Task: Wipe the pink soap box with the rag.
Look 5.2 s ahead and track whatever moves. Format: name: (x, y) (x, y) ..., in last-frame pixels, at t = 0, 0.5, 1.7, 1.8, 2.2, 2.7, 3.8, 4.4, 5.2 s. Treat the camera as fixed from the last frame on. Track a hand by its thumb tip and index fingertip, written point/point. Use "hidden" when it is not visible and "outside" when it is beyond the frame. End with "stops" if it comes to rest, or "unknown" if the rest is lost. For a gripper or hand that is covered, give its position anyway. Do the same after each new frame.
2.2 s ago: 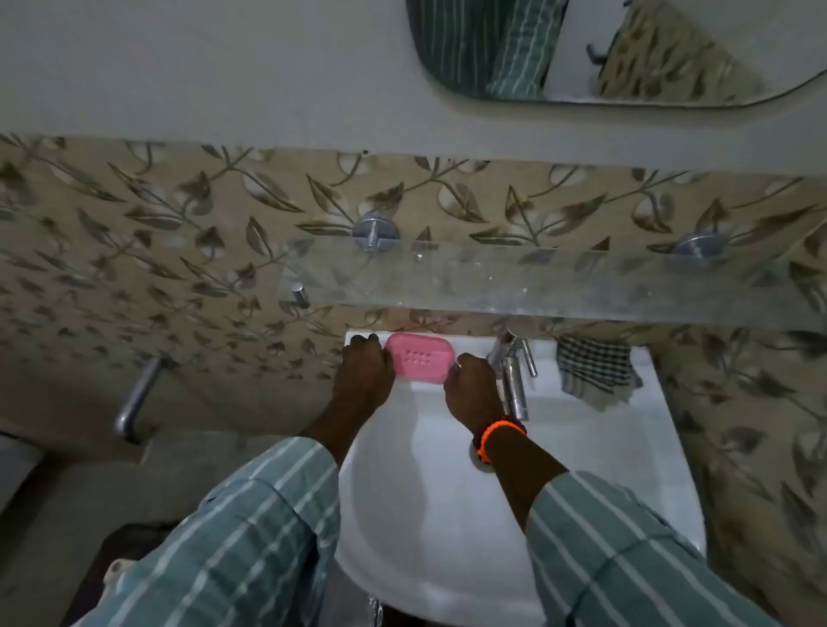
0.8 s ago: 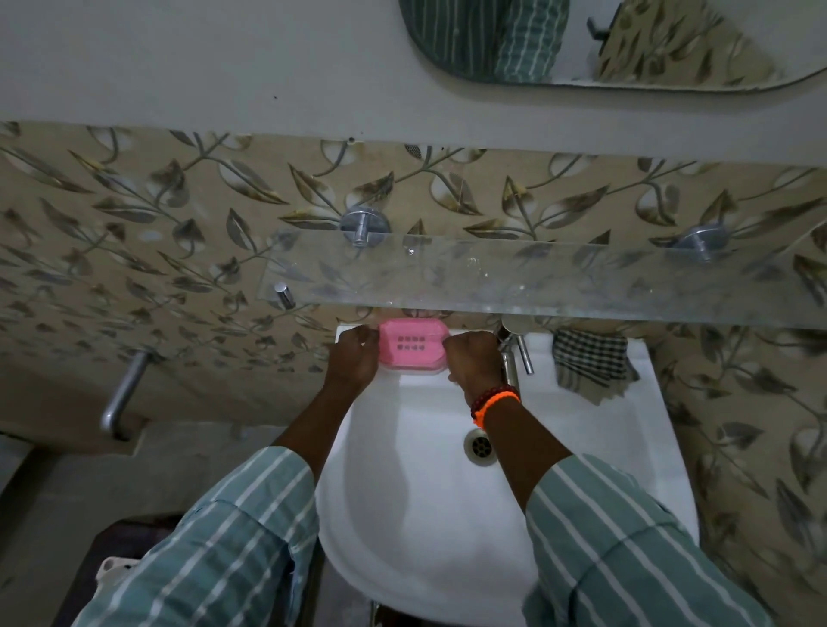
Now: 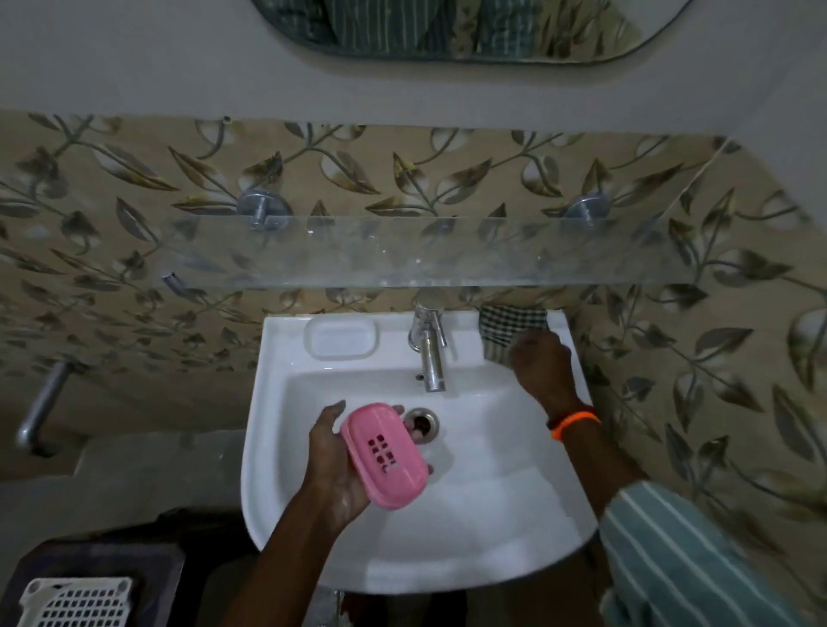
pink soap box: (384, 454) (408, 492) (353, 498) (348, 498) (344, 501) (324, 547) (310, 541) (302, 528) (290, 530)
checkered rag: (509, 331) (499, 343) (360, 521) (337, 550) (326, 589) (370, 593) (345, 603) (329, 586) (325, 577)
left hand: (357, 401)/(408, 413) (377, 428)/(438, 449) unknown
right hand: (520, 355)/(514, 356) (507, 331)/(512, 330) unknown

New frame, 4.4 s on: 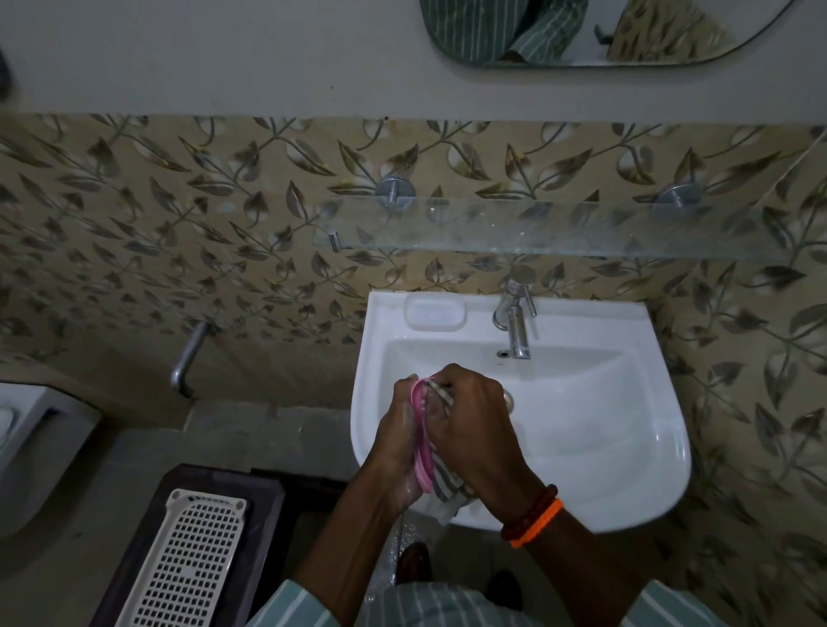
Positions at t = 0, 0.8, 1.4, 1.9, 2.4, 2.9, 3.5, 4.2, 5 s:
pink soap box: (421, 436) (416, 430) (410, 407) (410, 394) (420, 383) (419, 388) (426, 383) (408, 379) (399, 395)
checkered rag: (445, 478) (444, 467) (430, 468) (436, 520) (429, 463) (445, 511) (452, 519) (434, 468) (415, 453)
left hand: (419, 376)/(456, 395) (399, 366)/(440, 385) (392, 346)/(434, 363) (385, 333)/(429, 350) (401, 348)/(445, 351) (387, 334)/(439, 339) (392, 329)/(444, 338) (385, 332)/(434, 338) (389, 343)/(435, 351)
right hand: (427, 390)/(434, 385) (428, 389)/(440, 372) (422, 437)/(421, 435) (425, 455)/(424, 442) (416, 408)/(411, 401) (417, 436)/(418, 434) (422, 445)/(412, 442) (404, 409)/(398, 397) (408, 410)/(413, 389)

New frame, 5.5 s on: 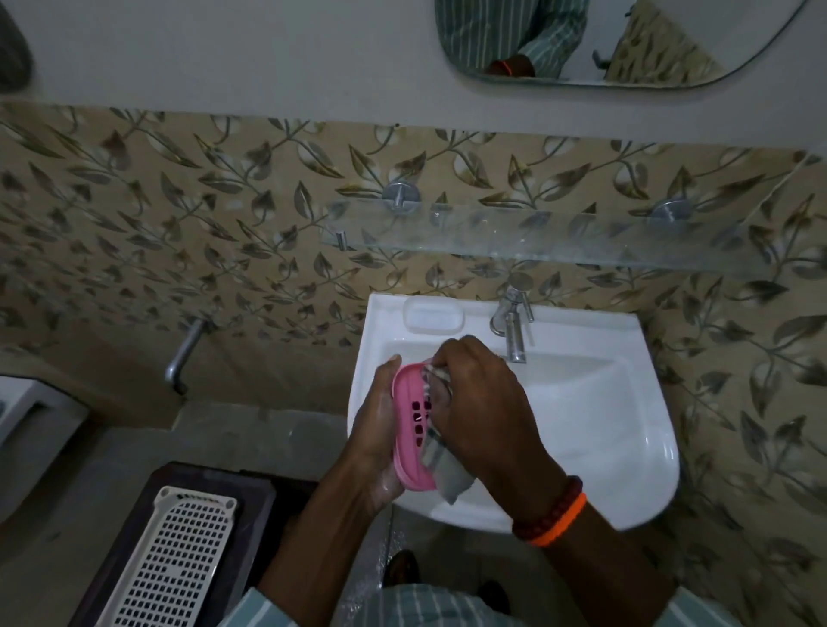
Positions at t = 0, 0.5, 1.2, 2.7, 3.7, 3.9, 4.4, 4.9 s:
pink soap box: (413, 425) (413, 382) (427, 409) hidden hidden (429, 422) (444, 421) (463, 399)
checkered rag: (442, 452) (419, 488) (449, 377) hidden (448, 413) (446, 416) (486, 453) (486, 383)
left hand: (394, 356)/(448, 379) (384, 320)/(427, 332) (396, 335)/(445, 360) unknown
right hand: (426, 381)/(432, 370) (409, 423)/(409, 435) (439, 357)/(446, 353) unknown

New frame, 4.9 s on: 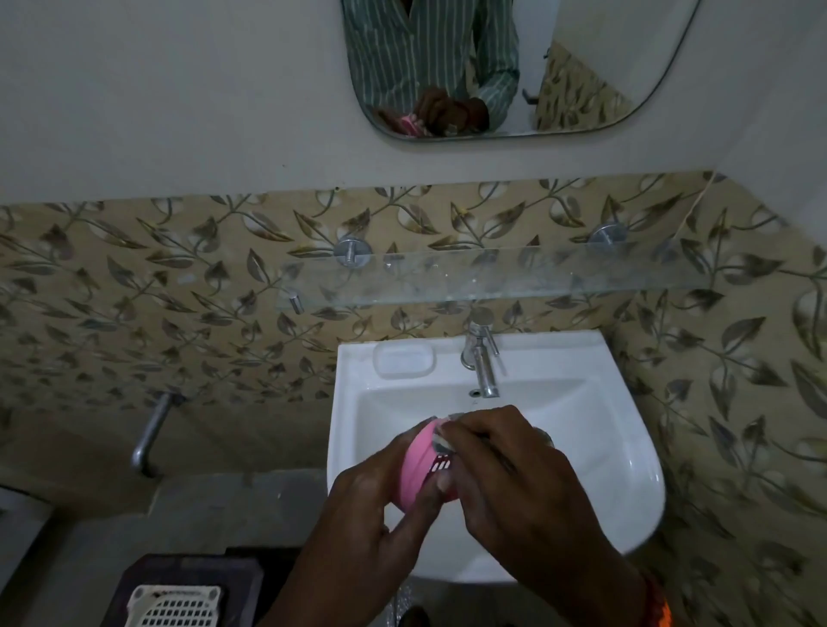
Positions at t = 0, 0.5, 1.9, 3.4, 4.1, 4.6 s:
pink soap box: (423, 465) (418, 472) (402, 484) (418, 499) (417, 501) (416, 474)
checkered rag: (446, 442) (445, 445) (470, 454) (474, 537) (458, 507) (456, 533)
left hand: (446, 469)/(449, 416) (419, 472)/(463, 436) (409, 479)/(412, 460) (414, 495)/(417, 470) (414, 491)/(421, 466) (414, 478)/(430, 465)
right hand: (458, 446)/(461, 423) (449, 460)/(441, 423) (453, 462)/(429, 414) (456, 466)/(442, 417) (446, 462)/(431, 407) (451, 462)/(426, 449)

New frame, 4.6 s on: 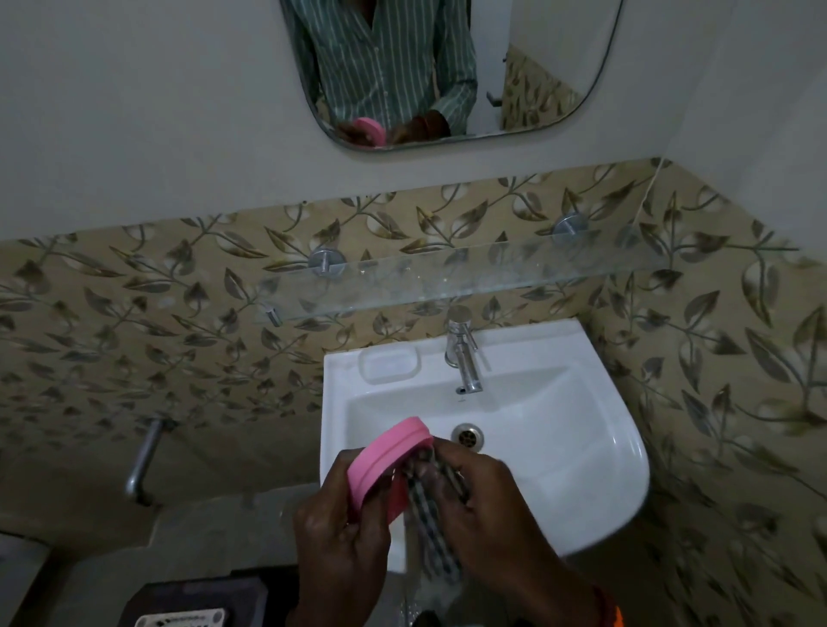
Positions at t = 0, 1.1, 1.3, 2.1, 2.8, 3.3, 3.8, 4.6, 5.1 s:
pink soap box: (389, 465) (416, 470) (413, 460) (449, 438) (426, 461) (430, 490) (415, 497) (405, 493) (390, 475)
checkered rag: (434, 520) (474, 487) (481, 481) (502, 451) (536, 471) (435, 463) (426, 507) (440, 506) (422, 506)
left hand: (388, 469)/(401, 455) (413, 473)/(428, 438) (392, 476)/(405, 442) (423, 458)/(440, 432) (373, 404)/(444, 411) (393, 410)/(440, 421) (397, 413)/(439, 426) (368, 405)/(429, 414) (360, 392)/(417, 393)
right hand: (426, 453)/(401, 442) (462, 465)/(435, 407) (461, 422)/(441, 386) (502, 428)/(498, 388) (503, 423)/(503, 401) (423, 456)/(406, 432) (399, 502)/(400, 488) (410, 418)/(418, 428) (391, 455)/(403, 457)

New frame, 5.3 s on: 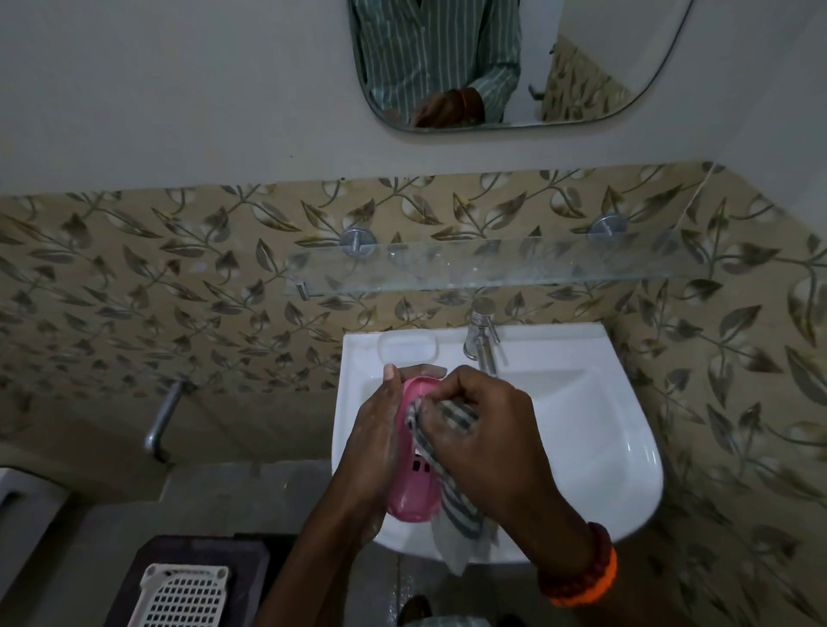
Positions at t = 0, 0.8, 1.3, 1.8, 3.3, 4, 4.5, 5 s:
pink soap box: (415, 452) (406, 426) (416, 427) (418, 408) (428, 448) (420, 447) (423, 404) (408, 420)
checkered rag: (454, 478) (433, 459) (464, 475) (442, 491) (484, 511) (470, 453) (423, 504) (414, 524)
left hand: (393, 369)/(444, 380) (393, 343)/(435, 363) (390, 342)/(437, 361) (383, 344)/(430, 350) (390, 372)/(445, 385) (383, 364)/(427, 378) (378, 353)/(439, 364) (375, 342)/(424, 355)
right hand: (420, 403)/(429, 398) (402, 426)/(406, 416) (419, 411)/(426, 401) (412, 476)/(422, 470) (458, 424)/(459, 410) (448, 401)/(455, 404) (399, 454)/(390, 443) (407, 506)/(375, 478)

